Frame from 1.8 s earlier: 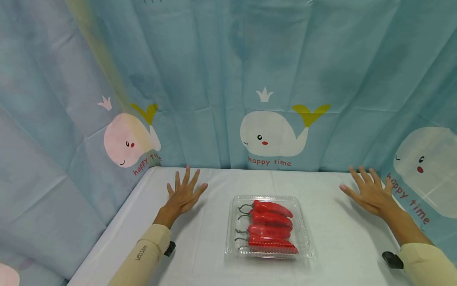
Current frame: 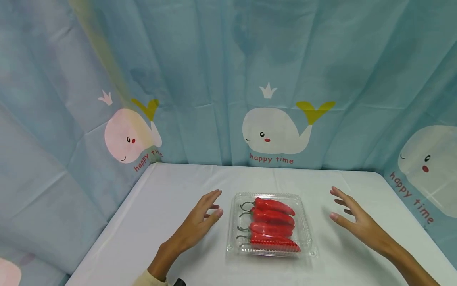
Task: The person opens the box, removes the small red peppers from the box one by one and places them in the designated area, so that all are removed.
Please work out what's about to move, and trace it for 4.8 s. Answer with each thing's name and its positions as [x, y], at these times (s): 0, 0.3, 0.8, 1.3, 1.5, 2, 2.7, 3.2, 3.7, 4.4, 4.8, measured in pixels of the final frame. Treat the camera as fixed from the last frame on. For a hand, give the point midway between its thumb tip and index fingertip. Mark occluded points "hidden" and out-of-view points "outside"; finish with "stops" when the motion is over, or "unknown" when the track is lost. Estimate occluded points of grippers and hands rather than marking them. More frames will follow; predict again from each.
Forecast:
left hand: [217, 201] [222, 215] [226, 228] [227, 234] [227, 235] stops
right hand: [328, 202] [324, 210] [321, 224] [316, 238] [314, 240] [312, 243] stops

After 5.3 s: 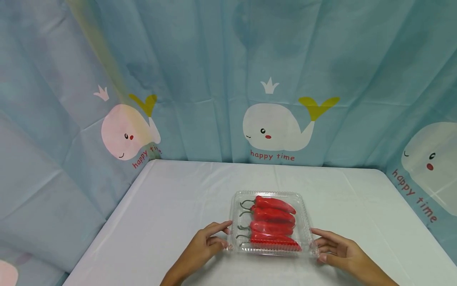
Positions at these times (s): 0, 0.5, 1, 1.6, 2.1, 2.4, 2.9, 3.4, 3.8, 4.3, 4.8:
clear plastic clamshell box: [271, 222] [271, 223] [271, 223] [272, 222] [271, 223] [271, 222] [271, 221] [271, 220] [271, 218] [271, 215] [270, 210]
left hand: [225, 235] [227, 235] [227, 235] [227, 235] [226, 235] [226, 234] [223, 231] [224, 226] [230, 220] stops
right hand: [312, 245] [313, 246] [310, 245] [309, 243] [310, 243] [311, 241] [311, 240] [312, 232] [312, 217] [308, 201] [304, 187]

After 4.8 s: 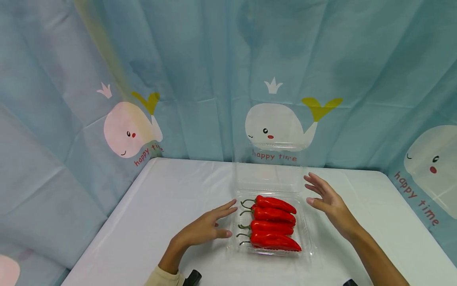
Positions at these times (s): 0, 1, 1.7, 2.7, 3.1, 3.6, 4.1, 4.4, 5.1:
right hand: [306, 188] [301, 183] [304, 186] [288, 210] [281, 223] [273, 233] [269, 238] [269, 239] [274, 233]

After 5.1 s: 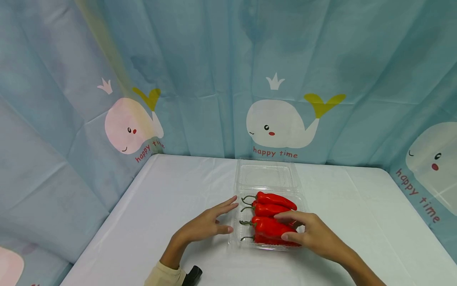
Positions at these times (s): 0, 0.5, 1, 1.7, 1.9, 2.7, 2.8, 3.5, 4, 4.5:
slim red pepper: [274, 228] [287, 213] [303, 200] [313, 194] [315, 195] [317, 198] [317, 198] [317, 200] [320, 201] [321, 199]
right hand: [275, 229] [287, 211] [304, 197] [317, 191] [318, 191] [319, 196] [319, 196] [318, 199] [322, 198] [324, 197]

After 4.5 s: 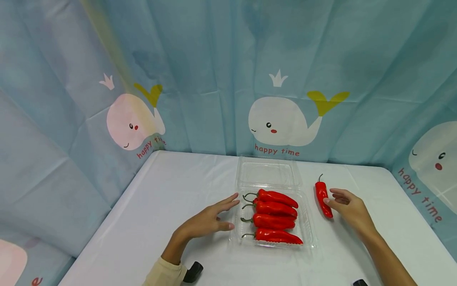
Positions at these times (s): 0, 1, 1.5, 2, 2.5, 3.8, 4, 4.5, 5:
right hand: [326, 196] [308, 196] [295, 203] [284, 212] [276, 220] [268, 224] stops

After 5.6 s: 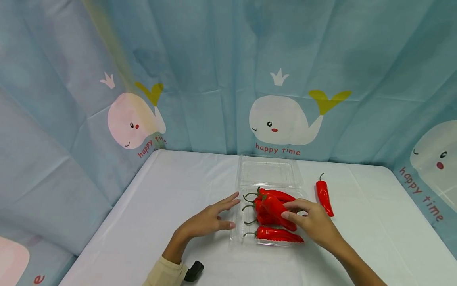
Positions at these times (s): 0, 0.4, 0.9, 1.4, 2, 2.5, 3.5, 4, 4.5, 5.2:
plump red pepper: [278, 212] [286, 207] [301, 200] [316, 197] [334, 194] [340, 194] [342, 199] stops
right hand: [279, 213] [286, 206] [305, 195] [321, 191] [338, 190] [345, 191] [349, 196] [350, 196] [353, 196] [342, 191]

